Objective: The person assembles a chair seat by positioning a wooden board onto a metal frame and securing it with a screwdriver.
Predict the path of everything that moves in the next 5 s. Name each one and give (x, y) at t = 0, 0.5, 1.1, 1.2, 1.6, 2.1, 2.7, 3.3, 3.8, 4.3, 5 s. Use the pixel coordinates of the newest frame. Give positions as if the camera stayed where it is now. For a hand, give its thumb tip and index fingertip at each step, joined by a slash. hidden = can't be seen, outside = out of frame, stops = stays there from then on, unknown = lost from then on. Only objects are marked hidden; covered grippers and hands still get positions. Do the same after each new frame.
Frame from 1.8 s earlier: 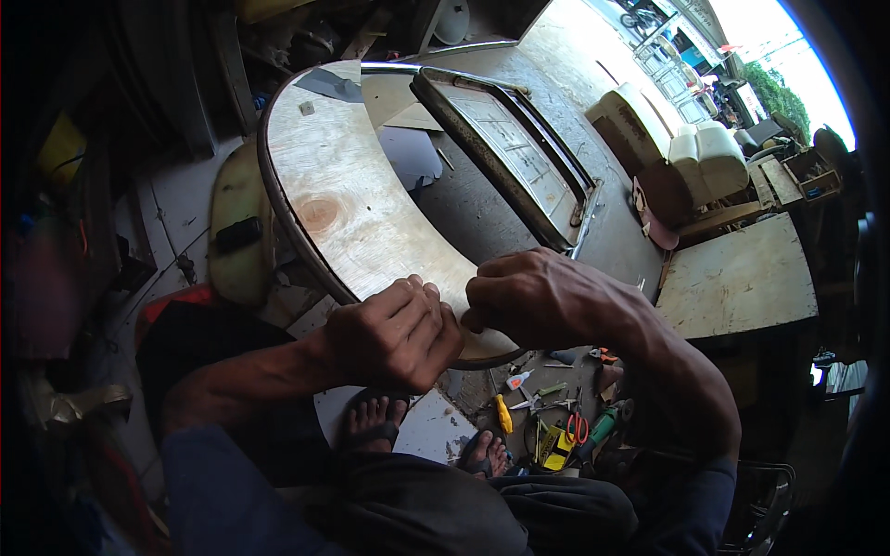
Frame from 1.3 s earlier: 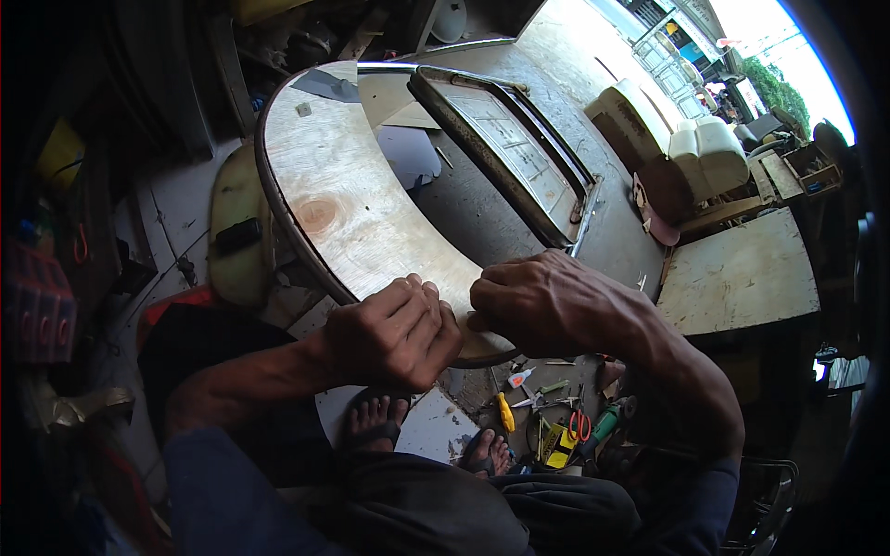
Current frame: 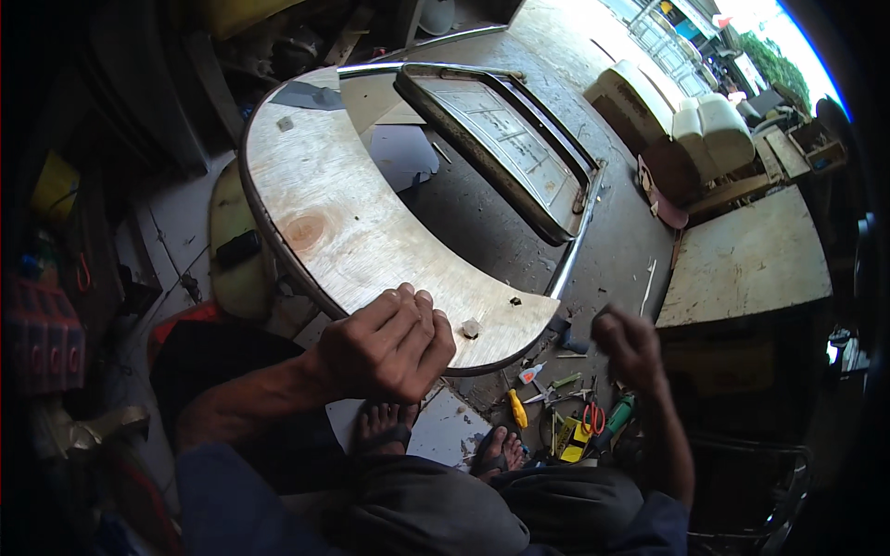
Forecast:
metal folding chair frame: (452, 192) (551, 193) (551, 135) (517, 137) (463, 149) (469, 141) (507, 156) (507, 157) (517, 159) stops
curved plywood board: (355, 239) (451, 247) (447, 159) (407, 169) (364, 219) (386, 234) (442, 238) (437, 232) (451, 234) stops
yellow-handled screwdriver: (513, 399) (518, 383) (566, 355) (547, 356) (514, 360) (533, 360) (584, 363) (582, 365) (592, 358) stops
left hand: (431, 329)/(430, 312) (453, 339)/(506, 291) (477, 277)/(446, 260) (449, 285)/(425, 269) (420, 297)/(406, 293) (436, 302)/(425, 293) (473, 307)/(458, 301) (474, 308)/(457, 303) (474, 308)/(459, 304) (472, 306)/(457, 296) (482, 306)/(475, 303)
right hand: (587, 328)/(586, 334) (510, 406)/(519, 395) (568, 400)/(597, 359) (557, 401)/(584, 358) (531, 400)/(541, 358) (550, 396)/(555, 357) (595, 407)/(609, 368) (599, 389)/(610, 359) (602, 393)/(611, 361) (594, 403)/(597, 364) (600, 388)/(599, 355)

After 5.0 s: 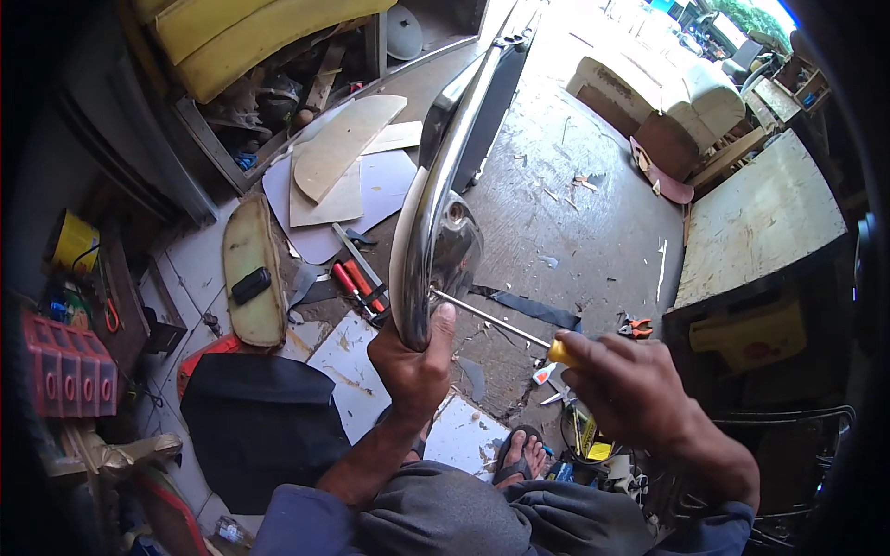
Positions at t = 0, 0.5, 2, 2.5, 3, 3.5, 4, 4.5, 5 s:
metal folding chair frame: (459, 160) (460, 162) (477, 226) (475, 228) (470, 233) (482, 226) (474, 230) (470, 233) (479, 236)
curved plywood board: (403, 243) (410, 247) (414, 315) (414, 315) (412, 325) (424, 317) (416, 318) stops
yellow-handled screwdriver: (535, 341) (537, 342) (579, 383) (582, 380) (582, 385) (590, 381) (591, 381) (579, 389) (593, 390)
left hand: (448, 307)/(443, 305) (450, 313)/(445, 305) (500, 369)/(495, 305) (503, 370)/(497, 304) (503, 368)/(503, 307) (508, 372)/(505, 308) (502, 369)/(506, 311) (505, 371)/(508, 313) (533, 377)/(508, 313)
right hand: (576, 374)/(569, 339) (575, 379)/(572, 344) (607, 407)/(608, 389) (608, 412)/(608, 391) (608, 412)/(618, 395) (611, 406)/(619, 380) (613, 413)/(618, 393) (608, 418)/(611, 404) (613, 417)/(620, 394)

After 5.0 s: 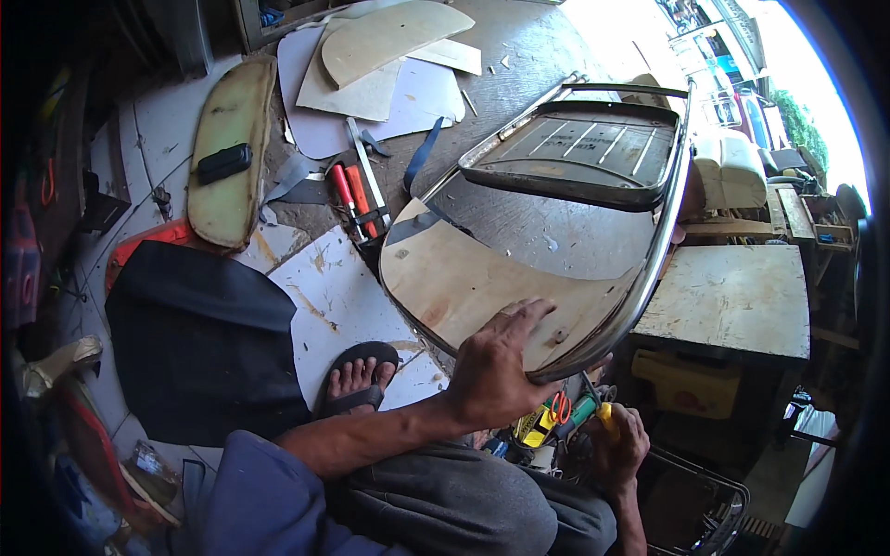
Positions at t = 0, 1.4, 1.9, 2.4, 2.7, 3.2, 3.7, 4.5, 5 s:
metal folding chair frame: (549, 208) (555, 226) (522, 221) (508, 219) (502, 216) (489, 216) stops
curved plywood board: (473, 285) (474, 275) (429, 254) (416, 250) (408, 248) stops
yellow-handled screwdriver: (599, 402) (517, 412) (499, 423) (505, 431) stops
pale yellow utility knife: hidden hidden hidden (517, 410) (539, 396) (491, 326) (475, 312) (480, 319) (505, 322)
left hand: (552, 374)/(557, 304) (466, 347)/(489, 326) (408, 338)/(425, 305) (421, 327)/(408, 328) (422, 330)/(412, 323) (425, 329)/(412, 320) stops
right hand: (591, 424)/(608, 407) (514, 428)/(521, 422) (506, 423)/(508, 417) (511, 417)/(521, 412) (535, 402)/(540, 393) (498, 339)/(502, 334) (482, 321)/(486, 323) (482, 328)/(487, 323) (490, 325)/(503, 331)

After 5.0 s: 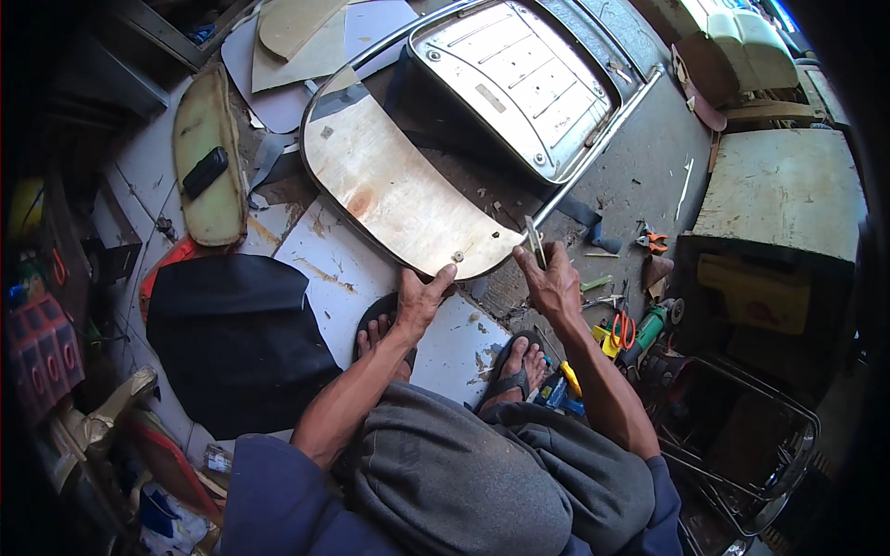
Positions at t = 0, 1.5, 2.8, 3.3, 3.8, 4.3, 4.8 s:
pale yellow utility knife: (535, 243) (521, 241) (492, 236) (455, 263) (461, 278) stops
left hand: (452, 266)/(437, 255) (467, 278)/(464, 271) (461, 281)/(460, 270) (439, 301)/(441, 292) (435, 316)/(430, 306) (439, 316)/(437, 308) (444, 310)/(444, 301)
right hand: (518, 250)/(537, 253) (502, 251)/(504, 263) (496, 245)/(507, 248) (469, 283)/(477, 278) (474, 292)/(487, 294) (479, 294)/(489, 297) (481, 288)/(492, 291)

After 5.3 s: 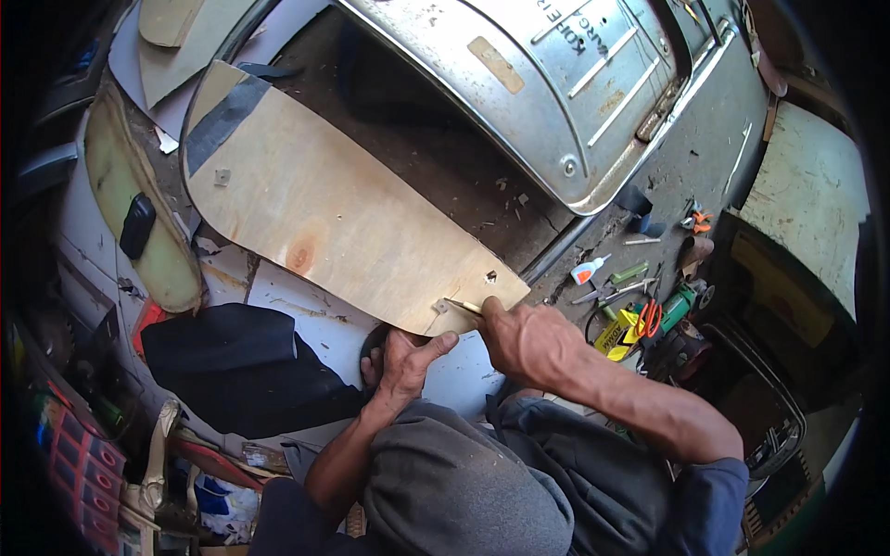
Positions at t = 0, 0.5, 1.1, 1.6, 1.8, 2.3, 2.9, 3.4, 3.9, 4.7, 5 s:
pale yellow utility knife: (473, 309) (479, 305) (476, 320) (475, 318) (470, 315) (478, 311) (467, 321) (478, 310) (488, 319) (665, 323) (590, 280)
left hand: (454, 336)/(451, 308) (459, 338)/(457, 313) (458, 340)/(457, 313) (459, 343)/(457, 314) (459, 335)/(458, 312) (461, 337)/(456, 308) (458, 338)/(452, 312) (465, 332)/(460, 304) (445, 320)/(459, 291) (433, 302)/(423, 293) (420, 322)/(407, 302)
right hand: (493, 327)/(504, 324) (508, 327)/(520, 324) (495, 348)/(504, 338) (493, 348)/(501, 342) (485, 341)/(494, 340) (484, 335)/(504, 335) (478, 349)/(491, 345) (485, 321)/(503, 329) (478, 354)/(498, 351) (653, 360)/(667, 352) (592, 301)/(599, 283)

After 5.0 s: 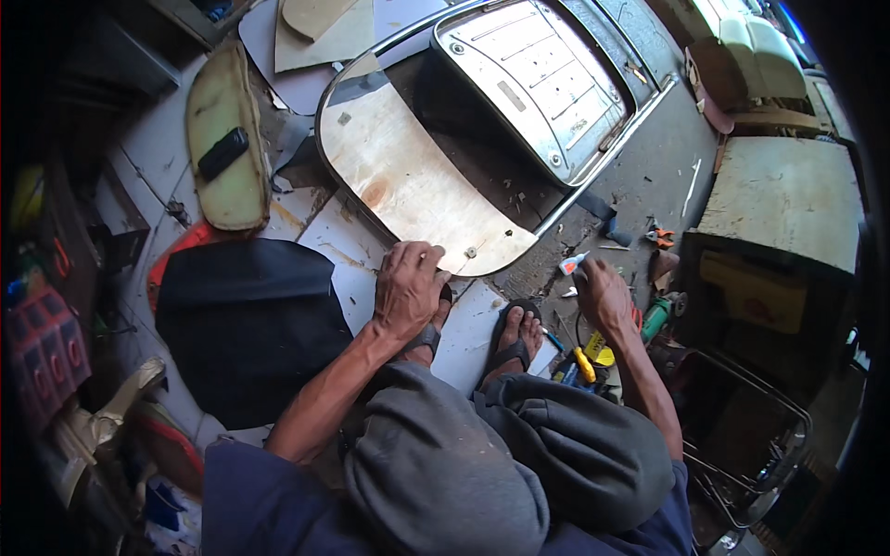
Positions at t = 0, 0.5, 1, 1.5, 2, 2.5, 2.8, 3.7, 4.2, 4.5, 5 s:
yellow-handled screwdriver: (578, 354) (578, 354) (564, 349) (549, 338) (552, 340) (542, 338) (541, 338) (565, 324) (562, 320) (561, 319) (558, 326)
pale yellow utility knife: (580, 275) (588, 293) (594, 308) stops
left hand: (451, 274)/(444, 252) (454, 278)/(462, 251) (505, 291)/(521, 262) (508, 289)/(516, 260) (505, 289)/(516, 263) (505, 286)/(516, 260) (512, 287)/(522, 263) (553, 279)/(562, 258) stops
right hand: (583, 279)/(587, 268) (582, 284)/(581, 287) (559, 366)/(565, 349) (542, 362)/(553, 335) (546, 357)/(550, 334) (539, 358)/(543, 337) (535, 357)/(536, 340) (552, 337)/(560, 324) (546, 333)/(556, 320) (548, 329)/(558, 314) (548, 347)/(556, 332)

